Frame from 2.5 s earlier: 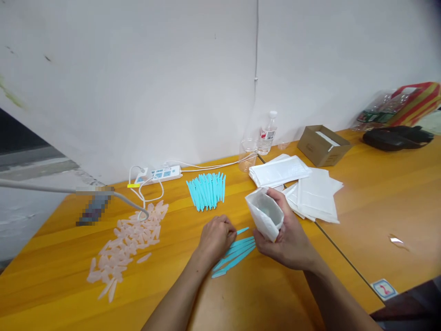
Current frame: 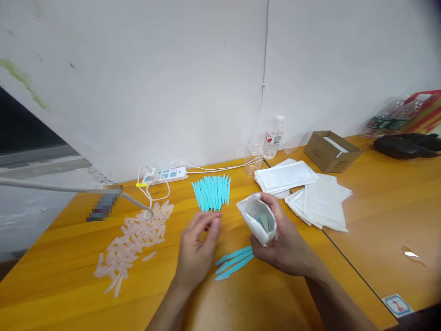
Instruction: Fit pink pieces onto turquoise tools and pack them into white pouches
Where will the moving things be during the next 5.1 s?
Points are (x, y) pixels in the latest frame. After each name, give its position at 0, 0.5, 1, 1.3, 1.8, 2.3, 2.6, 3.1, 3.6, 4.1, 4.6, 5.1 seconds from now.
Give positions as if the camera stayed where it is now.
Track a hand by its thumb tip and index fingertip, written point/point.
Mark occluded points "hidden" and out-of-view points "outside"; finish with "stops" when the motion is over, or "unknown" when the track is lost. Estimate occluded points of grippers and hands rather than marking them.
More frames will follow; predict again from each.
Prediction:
white pouch: (258, 219) (268, 218) (246, 224) (264, 216) (271, 216) (251, 222) (256, 223) (266, 220) (253, 235) (279, 221) (283, 174) (286, 172)
turquoise tool: (234, 255) (236, 227) hidden hidden hidden hidden hidden hidden hidden hidden hidden hidden
turquoise tool: (234, 261) (234, 261) (234, 261) (234, 261) (245, 243) (190, 219) hidden hidden hidden hidden hidden hidden
turquoise tool: (235, 268) (235, 268) (235, 268) (235, 268) (235, 268) (235, 268) (235, 268) (232, 235) hidden hidden hidden hidden
left hand: (220, 228)/(227, 220) (228, 232)/(234, 229) unknown
right hand: (253, 242)/(252, 198) (263, 240)/(260, 198) (247, 246)/(244, 204) (257, 241)/(257, 197) (261, 234)/(264, 197) (250, 245)/(248, 201) (254, 245)/(251, 201) (261, 243)/(258, 199) (250, 257)/(246, 208) (275, 229)/(271, 222) (285, 176)/(279, 168) (252, 214)/(247, 206)

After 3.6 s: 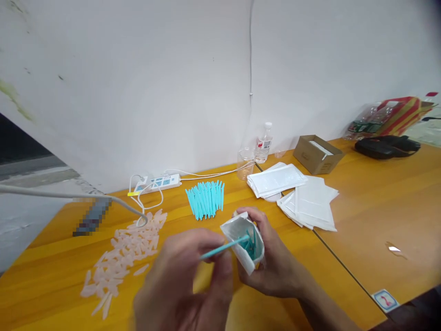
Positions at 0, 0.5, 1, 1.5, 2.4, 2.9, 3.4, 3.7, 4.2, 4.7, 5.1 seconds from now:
white pouch: (244, 242) (270, 225) (273, 178) (276, 176) stops
turquoise tool: hidden hidden hidden (219, 197) (226, 197) (234, 200) (219, 237) (218, 232) (216, 233) (213, 235) (212, 236)
translucent pink cap: (141, 270) (141, 270) (141, 270) (141, 270) (145, 268) (146, 267) (195, 242) (201, 243) (207, 242) stops
right hand: (242, 264)/(237, 215) (267, 234)/(263, 227) (276, 180)/(270, 172) (246, 220)/(241, 211) (230, 197)/(232, 198) (240, 204)/(241, 206) (226, 233)/(230, 241) (227, 232)/(231, 241) (222, 237)/(223, 240) (221, 235)/(221, 235) (221, 238)/(220, 236)

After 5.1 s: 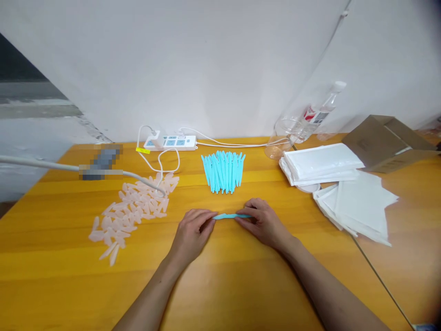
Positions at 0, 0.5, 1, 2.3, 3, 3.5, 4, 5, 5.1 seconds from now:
turquoise tool: hidden hidden (249, 169) (233, 223) (235, 227) (239, 218) stops
turquoise tool: hidden hidden hidden hidden hidden hidden (238, 182) (231, 225) (232, 228)
translucent pink cap: hidden hidden (156, 200) (207, 223) (216, 227) (223, 220) stops
left hand: (213, 220)/(219, 215) (195, 210)/(197, 203) (153, 206)/(153, 199) (201, 231)/(206, 228) (210, 235)/(216, 230) (217, 230)/(224, 224) (179, 210)/(180, 207) (173, 210)/(174, 206) (174, 211)/(174, 203)
right hand: (238, 217)/(236, 215) (236, 179)/(239, 183) (248, 174)/(249, 178) (243, 228)/(240, 230) (242, 230)/(238, 234) (242, 222)/(243, 227) (236, 174)/(239, 178) (239, 230)/(230, 229) (238, 231)/(229, 231)

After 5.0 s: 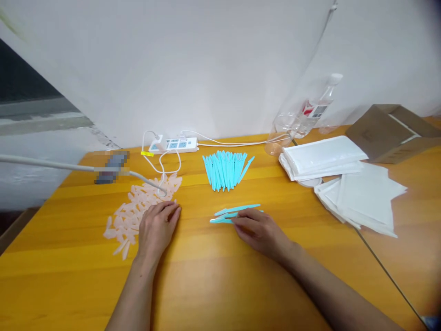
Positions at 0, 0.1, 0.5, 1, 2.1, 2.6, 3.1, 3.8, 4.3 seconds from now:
turquoise tool: hidden hidden hidden hidden hidden hidden (243, 168) (241, 209) (241, 208)
translucent pink cap: hidden (179, 203) (184, 214) (195, 213) (221, 224) stops
left hand: (178, 209)/(179, 205) (178, 209)/(179, 202) (184, 211)/(185, 212) (191, 217)/(193, 215) (218, 230)/(223, 225) (215, 226)/(219, 223) (195, 214)/(196, 213) (159, 211)/(161, 207) (186, 211)/(187, 201)
right hand: (239, 225)/(230, 225) (238, 227)/(229, 226) (237, 227)/(229, 227) (239, 225)/(230, 226) (238, 226)/(233, 227) (241, 222)/(237, 222) (234, 171)/(237, 174) (249, 214)/(250, 220) (246, 216)/(249, 221)

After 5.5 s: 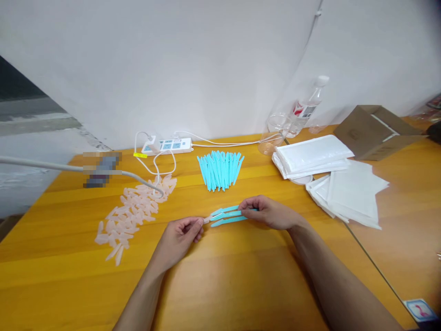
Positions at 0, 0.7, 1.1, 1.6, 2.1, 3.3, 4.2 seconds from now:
turquoise tool: (233, 209) (235, 230) stops
turquoise tool: hidden hidden hidden hidden (235, 168) (234, 207) (232, 213)
translucent pink cap: (207, 219) (219, 230) (216, 228) stops
translucent pink cap: hidden hidden hidden hidden hidden (198, 208) (208, 214)
left hand: (204, 222)/(205, 230) (218, 236)/(223, 228) (216, 230)/(217, 230) (199, 219)/(200, 219) (149, 223)/(153, 221) (198, 210)/(198, 205) (205, 216)/(206, 212)
right hand: (239, 212)/(241, 219) (245, 226)/(248, 230) (242, 226)/(242, 226) (228, 171)/(233, 173) (227, 169)/(230, 171) (236, 205)/(232, 208) (237, 213)/(238, 224)

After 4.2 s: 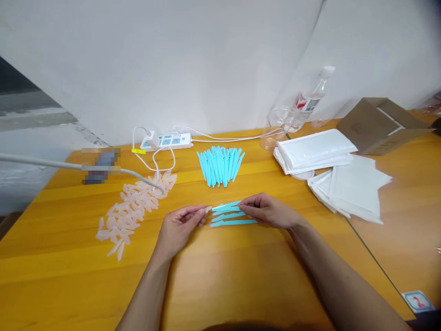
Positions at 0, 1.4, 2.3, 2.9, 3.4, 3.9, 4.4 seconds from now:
turquoise tool: (233, 209) (234, 226) stops
turquoise tool: hidden hidden (239, 189) (234, 208) (236, 215) (235, 221) (243, 235)
translucent pink cap: (208, 210) (217, 231) stops
translucent pink cap: hidden hidden hidden hidden (212, 212) (219, 221) (219, 241)
left hand: (206, 212)/(206, 208) (206, 215)/(202, 220) unknown
right hand: (238, 208)/(239, 220) (228, 174)/(234, 176) (241, 190)/(242, 185) (239, 207)/(241, 220) (242, 214)/(242, 225) (239, 220)/(246, 230) (249, 218)/(264, 225)

